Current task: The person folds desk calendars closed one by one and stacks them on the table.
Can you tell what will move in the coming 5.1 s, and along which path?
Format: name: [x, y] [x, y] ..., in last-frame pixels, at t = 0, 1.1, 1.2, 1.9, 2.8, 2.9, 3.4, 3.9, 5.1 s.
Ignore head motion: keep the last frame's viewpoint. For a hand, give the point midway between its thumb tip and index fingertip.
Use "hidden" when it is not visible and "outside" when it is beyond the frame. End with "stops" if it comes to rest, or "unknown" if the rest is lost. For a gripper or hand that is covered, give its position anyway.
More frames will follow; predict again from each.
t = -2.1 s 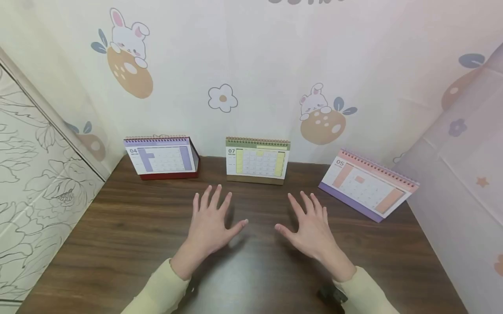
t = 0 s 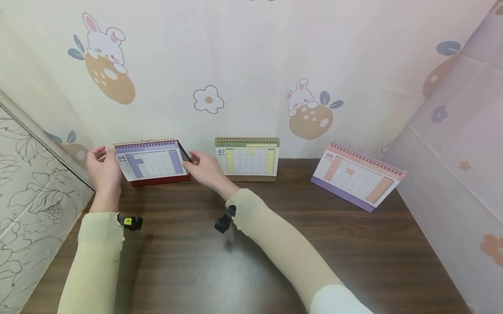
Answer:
red desk calendar: [152, 163] [152, 164] [152, 164] [149, 167] [149, 166] [149, 166] [149, 165] [148, 164] [141, 171]
left hand: [113, 145] [120, 146] [120, 146] [119, 145] [115, 144] [114, 144] [113, 143] [111, 144] [112, 157]
right hand: [192, 156] [179, 148] [179, 147] [179, 148] [179, 147] [179, 146] [178, 142] [178, 145] [181, 155]

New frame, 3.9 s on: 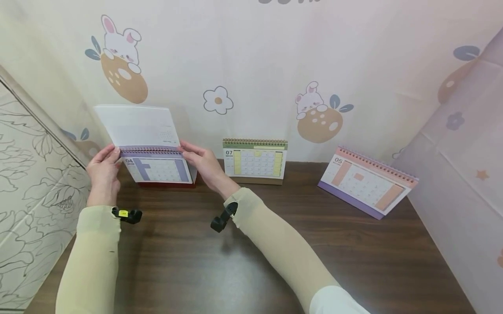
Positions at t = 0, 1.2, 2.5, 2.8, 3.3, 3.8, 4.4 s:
red desk calendar: [157, 165] [150, 172] [159, 168] [159, 168] [160, 167] [167, 174] [207, 187]
left hand: [122, 145] [123, 157] [129, 151] [130, 152] [130, 150] [134, 156] [173, 170]
right hand: [186, 147] [189, 157] [193, 159] [193, 160] [193, 157] [205, 163] [250, 176]

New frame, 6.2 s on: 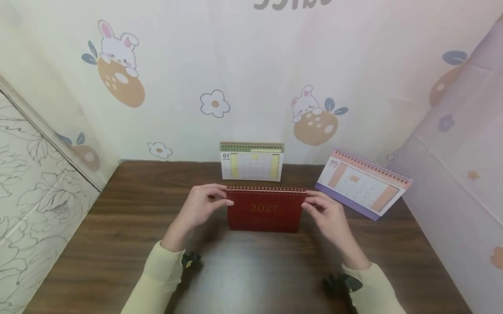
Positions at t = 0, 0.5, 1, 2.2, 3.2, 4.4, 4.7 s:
red desk calendar: [265, 209] [265, 209] [265, 209] [264, 216] [260, 230] stops
left hand: [238, 203] [237, 218] [238, 222] [239, 215] [238, 225] [254, 251] [257, 253]
right hand: [310, 205] [307, 220] [304, 225] [307, 224] [303, 233] [286, 251] [284, 252]

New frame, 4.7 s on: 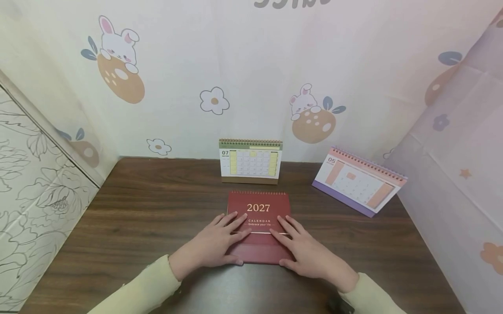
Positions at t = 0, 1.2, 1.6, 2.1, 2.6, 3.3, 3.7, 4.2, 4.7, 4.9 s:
red desk calendar: [259, 227] [259, 227] [259, 227] [259, 227] [256, 229] [221, 234] [194, 231] [175, 229] [172, 228] [169, 229]
left hand: [255, 249] [249, 240] [234, 222] [236, 225] [233, 225] [199, 226] [174, 220] [154, 224] [151, 219] [161, 208]
right hand: [282, 248] [284, 243] [300, 230] [299, 233] [297, 234] [262, 239] [232, 235] [214, 232] [211, 232] [207, 236]

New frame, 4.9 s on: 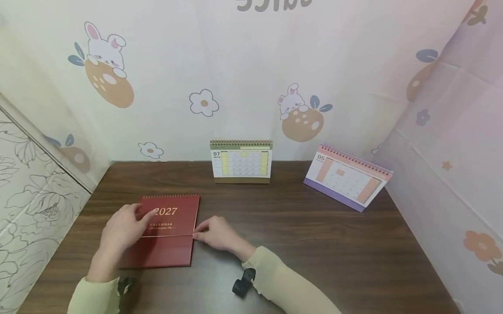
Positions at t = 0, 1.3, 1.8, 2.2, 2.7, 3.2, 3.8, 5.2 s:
left hand: [153, 211] [216, 148] [216, 149] [217, 144] [219, 142] [218, 141] [217, 145] [217, 157]
right hand: [200, 237] [281, 156] [281, 156] [282, 152] [281, 145] [282, 147] [283, 148] [281, 160]

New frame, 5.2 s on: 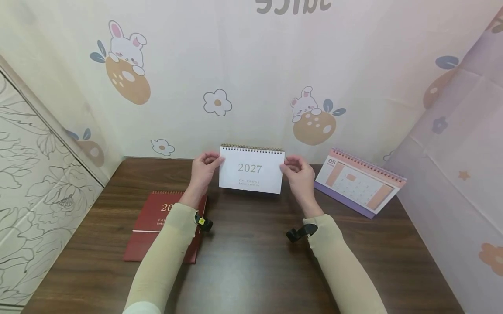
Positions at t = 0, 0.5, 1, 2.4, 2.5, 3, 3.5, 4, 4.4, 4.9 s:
white desk calendar with tan base and green pages: [251, 170] [251, 167] [251, 167] [254, 196] [255, 201] [257, 215] [257, 215] [257, 215] [258, 211] [256, 211]
left hand: [228, 156] [230, 158] [230, 159] [228, 193] [228, 199] [230, 215] [229, 227] [227, 229] [228, 223] [229, 215]
right hand: [291, 162] [290, 164] [287, 168] [296, 196] [298, 200] [299, 219] [297, 233] [298, 234] [300, 227] [298, 219]

